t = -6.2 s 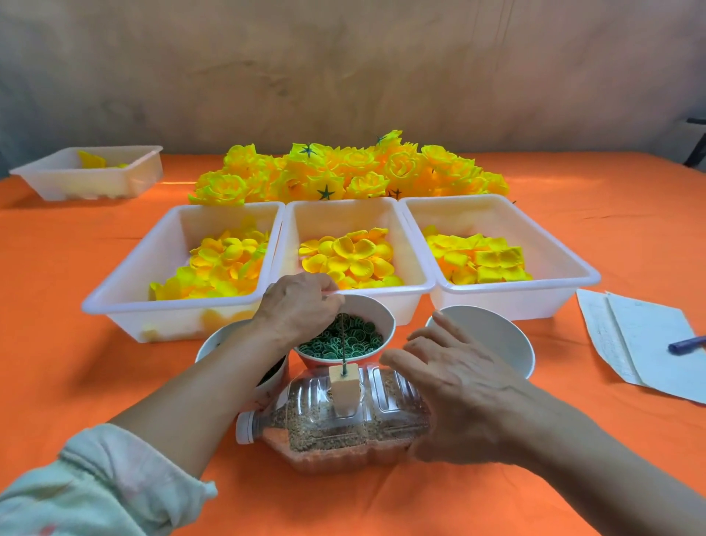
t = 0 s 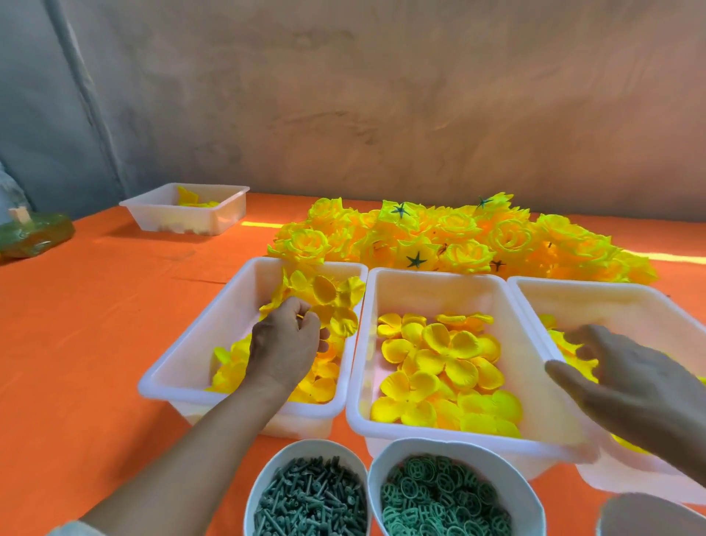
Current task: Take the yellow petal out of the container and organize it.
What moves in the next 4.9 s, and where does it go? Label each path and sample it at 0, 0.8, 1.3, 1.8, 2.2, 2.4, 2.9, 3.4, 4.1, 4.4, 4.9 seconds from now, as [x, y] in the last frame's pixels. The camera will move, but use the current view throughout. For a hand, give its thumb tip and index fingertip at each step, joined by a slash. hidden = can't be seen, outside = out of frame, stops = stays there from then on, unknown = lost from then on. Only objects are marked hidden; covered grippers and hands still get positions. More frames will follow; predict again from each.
yellow fabric petal piece: [329, 304] [365, 337] [364, 339] [368, 347] [357, 343] [368, 338] [368, 330] [380, 334] [370, 334] [370, 340] [374, 331]
left hand: [308, 316]/[317, 320] [336, 330]/[339, 334] [361, 340]/[348, 344] [366, 348]/[359, 345] [353, 340]/[346, 342] [352, 335]/[352, 334] [358, 346]/[354, 317] [361, 351]/[354, 316] [346, 328]/[342, 350] [348, 329]/[334, 353] [366, 335]/[361, 335]
right hand: [537, 361]/[552, 340] [382, 340]/[395, 335] [375, 341]/[379, 340] [378, 349]/[397, 353] [373, 342]/[389, 350] [386, 332]/[393, 343] [384, 327]/[396, 340] [371, 364]/[369, 361] [374, 343]/[375, 360] [378, 332]/[380, 347] [384, 336]/[389, 355]

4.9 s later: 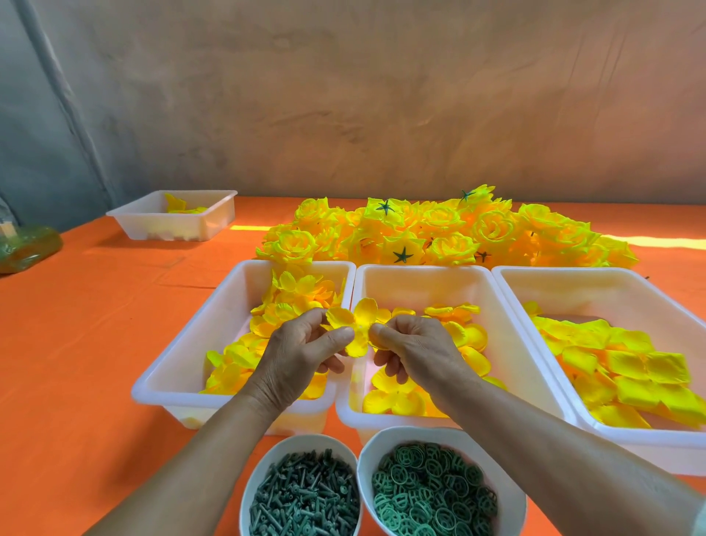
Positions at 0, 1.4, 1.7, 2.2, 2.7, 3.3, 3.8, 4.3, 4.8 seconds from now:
yellow fabric petal piece: [360, 326] [368, 331] [360, 325] [353, 336] [362, 342] [366, 342] [370, 332] [368, 328] [356, 333]
left hand: [351, 330]/[348, 331] [358, 335]/[363, 325] [353, 329]/[344, 313] [348, 340]/[348, 298] [363, 356]/[360, 327] [355, 347]/[354, 318] [338, 341]/[366, 343] [337, 331]/[360, 332] [364, 328]/[332, 325]
right hand: [371, 330]/[376, 349] [390, 303]/[389, 331] [383, 302]/[388, 312] [357, 331]/[356, 326] [358, 335]/[367, 345] [369, 320]/[369, 344] [387, 309]/[383, 333] [393, 305]/[393, 327] [370, 317]/[373, 331]

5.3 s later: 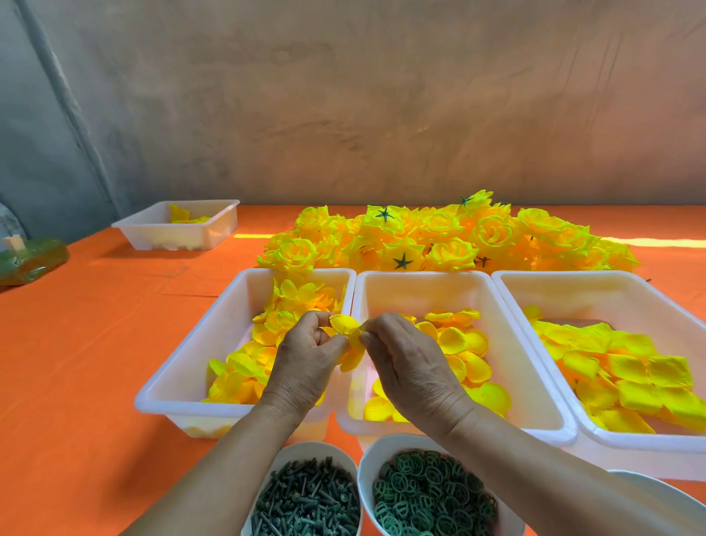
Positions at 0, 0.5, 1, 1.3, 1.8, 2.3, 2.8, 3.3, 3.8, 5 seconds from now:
yellow fabric petal piece: [349, 338] [348, 336] [357, 344] [357, 345] [355, 343] [354, 339] [369, 337] [370, 328] [367, 320] [363, 335]
left hand: [350, 334]/[344, 323] [357, 334]/[354, 328] [365, 348]/[369, 339] [369, 349]/[371, 330] [355, 343]/[357, 332] [336, 330]/[336, 338] [281, 308]/[278, 313] [347, 309]/[338, 324] [353, 327]/[344, 355] [364, 346]/[361, 343]
right hand: [364, 330]/[367, 341] [360, 332]/[364, 342] [354, 342]/[367, 327] [359, 345]/[364, 326] [370, 346]/[359, 322] [376, 344]/[353, 338] [384, 342]/[356, 339] [383, 331]/[378, 295] [375, 339]/[376, 351] [369, 315]/[385, 349]

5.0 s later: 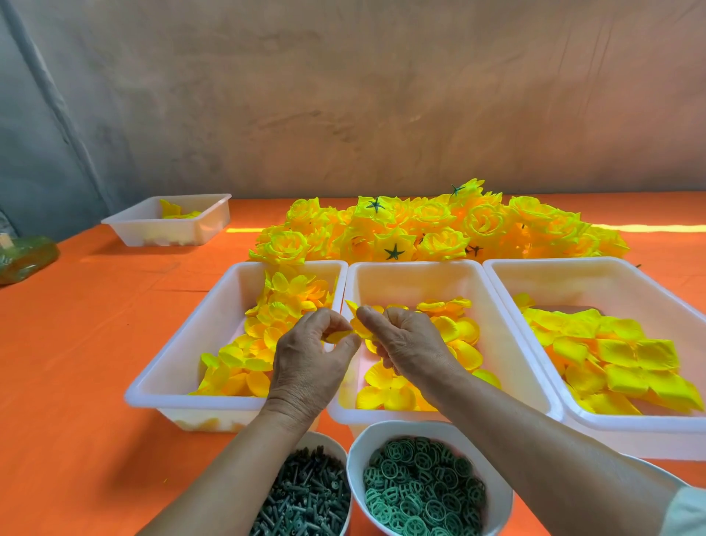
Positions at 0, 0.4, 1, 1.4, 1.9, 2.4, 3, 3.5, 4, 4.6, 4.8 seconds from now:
yellow fabric petal piece: [353, 326] [352, 316] [353, 323] [356, 327] [333, 314] [342, 322] [342, 325] [348, 330] [351, 333] [355, 338] [358, 335]
left hand: [354, 337]/[351, 334] [369, 322]/[351, 340] [357, 318]/[351, 332] [348, 312]/[353, 328] [305, 302]/[311, 310] [327, 313]/[325, 319] [329, 312]/[326, 317] [341, 326]/[336, 332] [335, 327]/[328, 341] [348, 348]/[342, 327] [371, 342]/[346, 319]
right hand: [358, 306]/[375, 339] [365, 298]/[356, 327] [368, 324]/[364, 337] [363, 326]/[359, 340] [365, 320]/[363, 335] [360, 320]/[356, 333] [360, 333]/[356, 344] [360, 330]/[364, 337] [364, 338]/[362, 340] [363, 344]/[364, 339] [358, 344]/[365, 336]

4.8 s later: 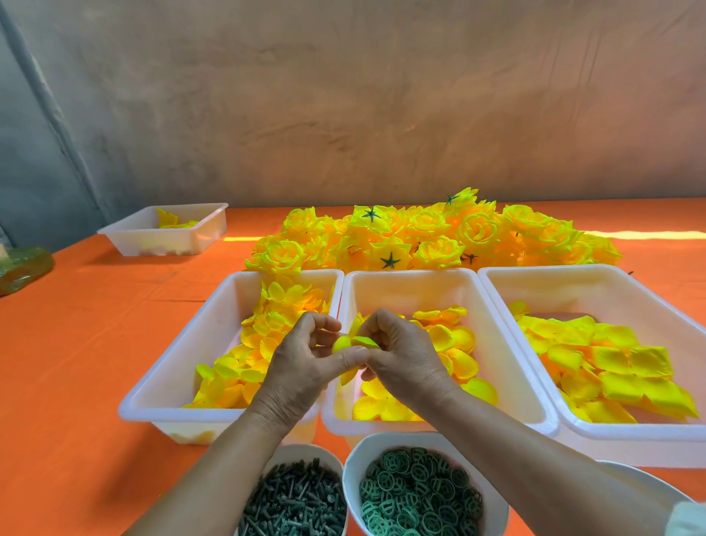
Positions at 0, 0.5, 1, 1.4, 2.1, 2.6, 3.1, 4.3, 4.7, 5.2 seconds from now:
yellow fabric petal piece: [353, 345] [346, 343] [345, 343] [344, 346] [341, 337] [337, 336] [329, 336] [306, 324] [309, 322] [341, 322]
left hand: [367, 352]/[342, 329] [329, 347]/[325, 324] [357, 355]/[325, 324] [345, 334]/[324, 337] [319, 326]/[319, 326] [319, 323]/[317, 327] [308, 319]/[304, 318] [284, 317]/[287, 308] [290, 308]/[297, 300] [327, 332]/[319, 315]
right hand: [353, 354]/[360, 345] [367, 341]/[360, 329] [364, 346]/[348, 341] [363, 343]/[348, 329] [363, 345]/[349, 327] [345, 361]/[332, 341] [342, 355]/[340, 348] [296, 263]/[293, 276] [321, 303]/[328, 330] [341, 338]/[356, 338]

